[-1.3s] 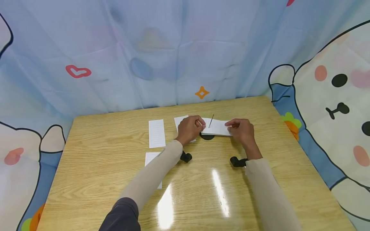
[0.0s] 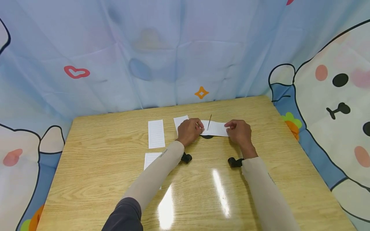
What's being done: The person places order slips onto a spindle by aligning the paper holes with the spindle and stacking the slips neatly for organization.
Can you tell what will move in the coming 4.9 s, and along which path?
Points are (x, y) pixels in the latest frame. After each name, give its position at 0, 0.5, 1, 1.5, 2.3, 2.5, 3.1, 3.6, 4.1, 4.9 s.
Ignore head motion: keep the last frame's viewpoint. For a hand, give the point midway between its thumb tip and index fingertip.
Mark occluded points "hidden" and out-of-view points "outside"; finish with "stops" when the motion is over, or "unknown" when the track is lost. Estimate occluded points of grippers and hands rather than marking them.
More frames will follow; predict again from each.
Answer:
left hand: (213, 128) (213, 128) (213, 128) (213, 129) (209, 131) (208, 132) (200, 136) (194, 140) (187, 143) (179, 148)
right hand: (236, 127) (236, 128) (235, 127) (235, 125) (232, 124) (228, 125) (216, 134) (208, 140) (200, 146) (191, 152)

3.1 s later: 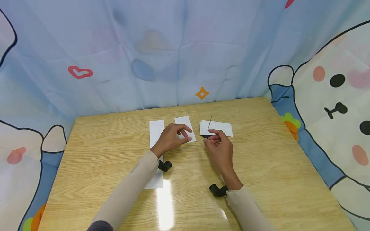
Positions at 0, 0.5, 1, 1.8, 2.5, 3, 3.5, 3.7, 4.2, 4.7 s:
white lined paper slip: (157, 179) (157, 179) (157, 179) (157, 179) (157, 179) (157, 179) (153, 166) stops
left hand: (201, 135) (195, 139) (188, 143) (180, 147) (173, 151) (170, 153) (170, 153) stops
right hand: (217, 134) (209, 139) (201, 145) (192, 151) (182, 158) (176, 163) (171, 169) stops

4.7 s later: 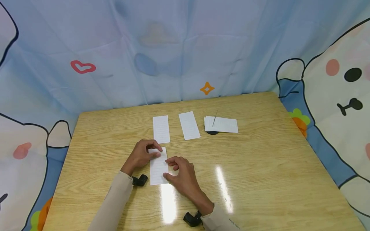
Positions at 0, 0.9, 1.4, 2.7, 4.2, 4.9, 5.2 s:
white lined paper slip: (159, 166) (161, 164) (162, 164) (174, 156) (184, 150) (188, 146) (191, 143)
left hand: (172, 152) (173, 149) (172, 149) (174, 149) (182, 147) (185, 143) (188, 141)
right hand: (175, 166) (175, 170) (177, 172) (193, 157) (205, 149) (209, 144) (212, 142)

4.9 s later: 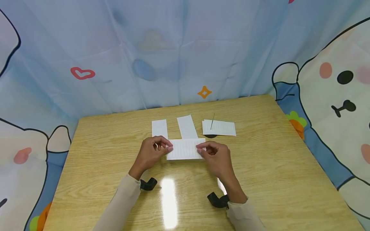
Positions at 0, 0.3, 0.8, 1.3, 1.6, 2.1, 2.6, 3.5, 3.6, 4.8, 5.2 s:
white lined paper slip: (186, 149) (188, 146) (192, 142) (196, 139) (198, 135) (203, 132) (206, 128) (215, 117) (215, 116) (223, 108) (225, 107)
left hand: (183, 147) (185, 144) (188, 140) (191, 137) (194, 135) (198, 131) (201, 126) (208, 115) (208, 115) (218, 108) (219, 107)
right hand: (207, 147) (209, 145) (213, 141) (217, 138) (220, 136) (224, 132) (228, 128) (236, 116) (237, 116) (244, 108) (245, 106)

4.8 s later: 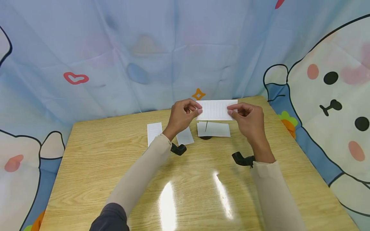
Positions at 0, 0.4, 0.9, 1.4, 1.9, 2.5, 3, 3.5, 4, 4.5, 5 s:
white lined paper slip: (217, 110) (218, 109) (219, 108) (219, 109) (218, 111) (217, 112) (216, 113) (215, 118) (214, 121) (213, 125) (212, 128)
left hand: (211, 110) (213, 109) (214, 109) (214, 109) (214, 110) (215, 111) (215, 111) (214, 116) (213, 121) (213, 124) (213, 127)
right hand: (237, 109) (238, 108) (239, 107) (238, 108) (238, 112) (236, 115) (235, 115) (235, 116) (234, 120) (232, 124) (231, 127)

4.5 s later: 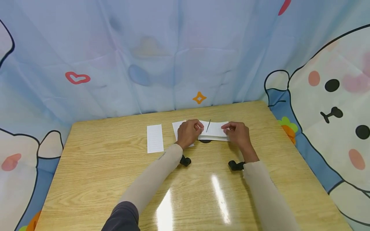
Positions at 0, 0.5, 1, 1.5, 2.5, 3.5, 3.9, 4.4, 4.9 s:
white lined paper slip: (213, 129) (212, 131) (212, 133) (212, 134) (209, 135) stops
left hand: (213, 128) (213, 130) (212, 131) (212, 131) (212, 132) (208, 127) (205, 126) (201, 124) (197, 123)
right hand: (232, 128) (231, 131) (232, 133) (233, 133) (233, 131) (227, 124) (224, 125) (218, 125) (207, 131)

